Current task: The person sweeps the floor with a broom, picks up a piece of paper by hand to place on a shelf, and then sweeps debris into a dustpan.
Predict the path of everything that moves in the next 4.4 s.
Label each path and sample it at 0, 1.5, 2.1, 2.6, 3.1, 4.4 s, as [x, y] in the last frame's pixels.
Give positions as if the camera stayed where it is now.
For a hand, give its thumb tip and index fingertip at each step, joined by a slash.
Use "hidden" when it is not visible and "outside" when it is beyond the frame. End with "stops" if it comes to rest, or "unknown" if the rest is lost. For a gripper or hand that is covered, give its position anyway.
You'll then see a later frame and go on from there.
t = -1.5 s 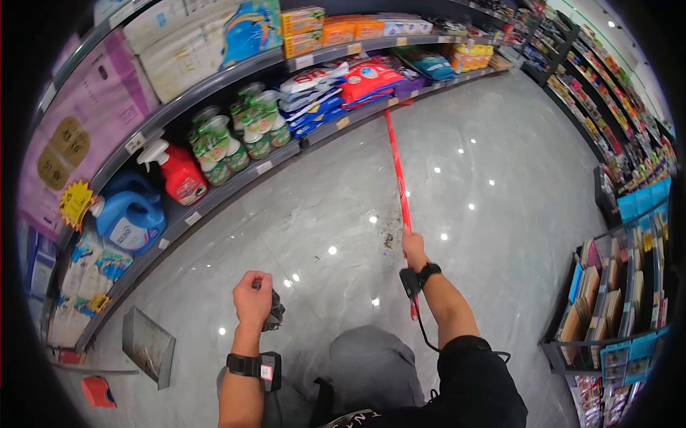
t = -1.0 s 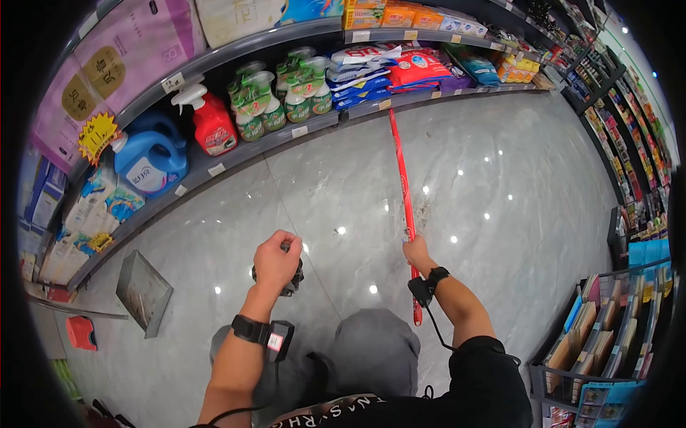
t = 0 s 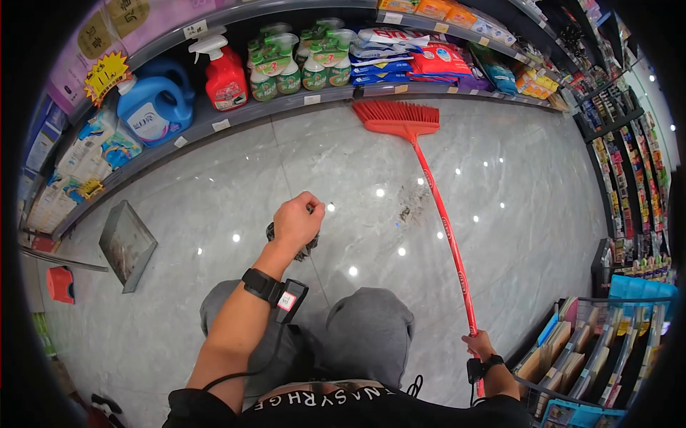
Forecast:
red broom: [434, 190] [436, 183] [426, 169] [420, 163] [435, 157] [567, 215]
crumpled black plastic bag: [304, 246] [297, 242] [290, 238] [294, 237] [145, 328] hidden
left hand: [320, 205]/[316, 207] [306, 202]/[303, 204] [299, 198]/[296, 201] [302, 199]/[298, 201] [147, 267]/[146, 270] unknown
right hand: [463, 336]/[468, 338] [475, 246]/[475, 263] [486, 237]/[486, 252] [483, 238]/[483, 241] [535, 308]/[516, 309] [612, 302]/[598, 294]

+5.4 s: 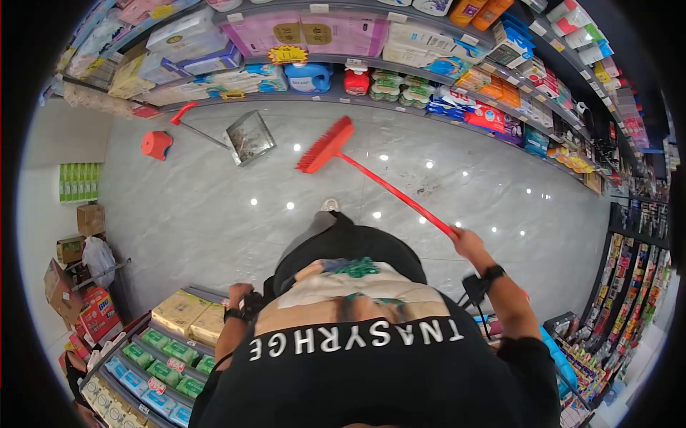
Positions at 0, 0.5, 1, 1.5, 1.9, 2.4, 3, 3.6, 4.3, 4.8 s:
red broom: [387, 186] [408, 171] [453, 226] [395, 197] [417, 210] [459, 252] [364, 267] [352, 224] [371, 208] [320, 232]
crumpled black plastic bag: [253, 303] [251, 298] [249, 294] [256, 325] [283, 360] [278, 357] [276, 376] [258, 346] [173, 219] [172, 137]
left hand: [250, 292]/[249, 289] [237, 312]/[234, 313] [248, 277]/[245, 277] [254, 309]/[249, 308] [276, 344]/[274, 343] [276, 344]/[273, 341] [270, 366]/[269, 362] [246, 332]/[245, 327] [170, 199]/[171, 189] [181, 123]/[179, 120]
right hand: [450, 233]/[450, 226] [453, 202]/[451, 197] [495, 283]/[496, 278] [449, 236]/[448, 230] [465, 231]/[463, 225] [516, 285]/[517, 275] [417, 277]/[421, 266] [411, 259]/[419, 257] [421, 247]/[426, 245] [337, 289]/[352, 287]

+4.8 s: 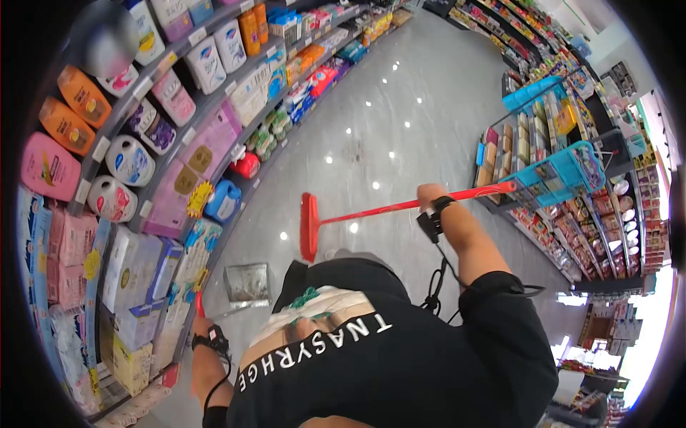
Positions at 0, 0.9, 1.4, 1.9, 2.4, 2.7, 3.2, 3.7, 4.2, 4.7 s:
red broom: [373, 212] [376, 244] [385, 237] [376, 216] [358, 216] [330, 216] [262, 262] [260, 304] [258, 299] [258, 306]
crumpled black plastic bag: [217, 336] hidden hidden hidden hidden outside [280, 326] [236, 346] [236, 344] [246, 352]
right hand: [424, 211]/[426, 201] [441, 247]/[449, 241] [445, 228]/[448, 219] [419, 193]/[419, 180] [391, 177]/[390, 167] [319, 194]/[318, 191] [282, 306]/[271, 299] unknown

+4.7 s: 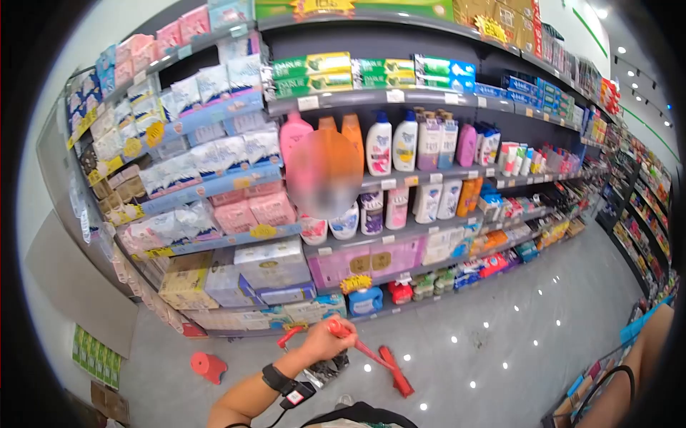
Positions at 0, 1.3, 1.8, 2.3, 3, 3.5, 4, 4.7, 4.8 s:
red broom: [368, 352] [405, 377] [452, 359] [428, 398] outside [443, 413] [353, 393] [421, 393] [447, 390]
metal dustpan with red grip: [325, 373] [325, 373] [325, 373] [325, 373] [295, 344] [271, 388] outside outside outside
crumpled black plastic bag: [327, 366] [369, 389] [267, 425] [279, 371] [258, 415] outside outside outside outside
left hand: [355, 339]/[352, 333] [401, 370]/[402, 355] [271, 405]/[269, 404] [284, 357]/[280, 345] [275, 360]/[267, 357] [243, 425]/[241, 427] outside outside outside

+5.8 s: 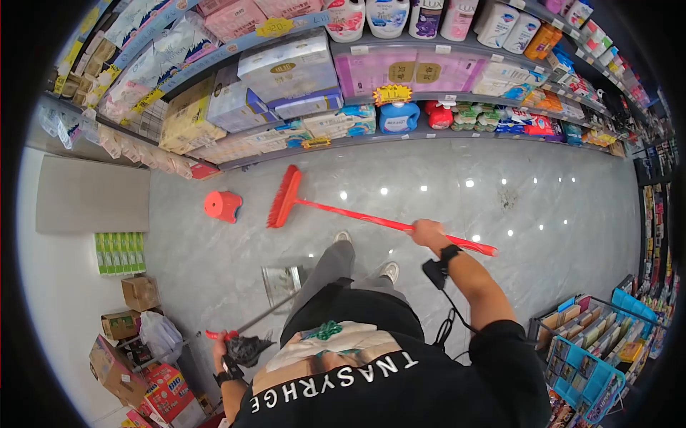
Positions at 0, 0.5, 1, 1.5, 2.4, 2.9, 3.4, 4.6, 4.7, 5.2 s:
red broom: [354, 215] [328, 178] [421, 204] [507, 265] [554, 245] [573, 199] [564, 210] [574, 222] [569, 231] [596, 235]
metal dustpan with red grip: [282, 288] [258, 297] [262, 249] [286, 208] [332, 234] [370, 185] [431, 172] [490, 201] [490, 201] [490, 208]
crumpled black plastic bag: [248, 350] [230, 325] [214, 299] [238, 268] [300, 253] [357, 220] [455, 204] hidden hidden [550, 180]
left hand: [223, 331]/[231, 336] [205, 312]/[214, 319] [208, 276]/[216, 283] [228, 238]/[228, 244] [299, 224]/[299, 230] [364, 189]/[359, 191] [461, 177]/[457, 176] [535, 191]/[532, 189] [537, 192]/[534, 187] [564, 185]/[558, 174]
right hand: [407, 233]/[417, 232] [369, 191]/[378, 192] [467, 250]/[474, 260] [533, 306]/[539, 311] [585, 262]/[587, 261] [604, 233]/[607, 237] [585, 241]/[587, 247] [572, 267]/[573, 263] [568, 281]/[569, 277] [604, 291]/[591, 289]

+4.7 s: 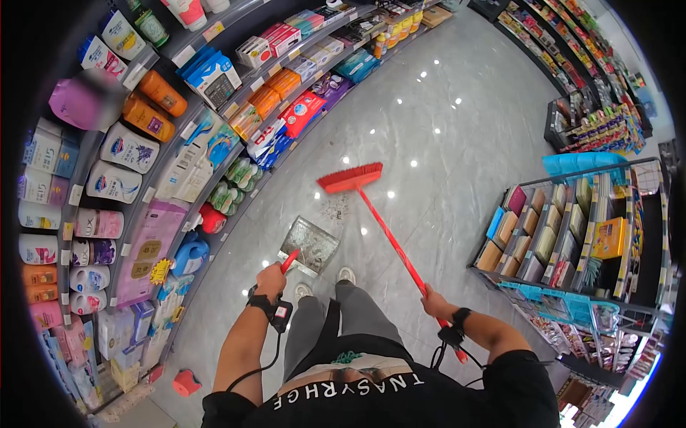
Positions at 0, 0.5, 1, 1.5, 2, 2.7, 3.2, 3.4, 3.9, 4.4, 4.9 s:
red broom: [388, 233] [376, 288] [338, 302] [414, 259] [416, 236] [408, 283] [401, 341] [362, 304] [355, 256] [385, 241] [373, 232]
crumpled black plastic bag: hidden [254, 297] [292, 385] [327, 372] [338, 313] [252, 333] [325, 356] [247, 338] [234, 379] [285, 337] [279, 312]
left hand: [283, 277]/[280, 270] [276, 278]/[266, 263] [338, 371]/[345, 347] [340, 349]/[352, 336] [349, 284]/[352, 274] [253, 301]/[256, 284] [352, 343]/[356, 336] [264, 308]/[268, 303] [225, 348]/[222, 333] [300, 311]/[293, 289] [285, 286]/[272, 271]
right hand: [422, 299]/[427, 283] [425, 370]/[417, 353] [335, 262]/[330, 264] [369, 239]/[371, 241] [367, 233]/[368, 236] [355, 260]/[351, 265] [367, 324]/[372, 323] [309, 279]/[314, 277] [297, 230]/[291, 233] [388, 279]/[387, 277] [396, 280]/[393, 273]

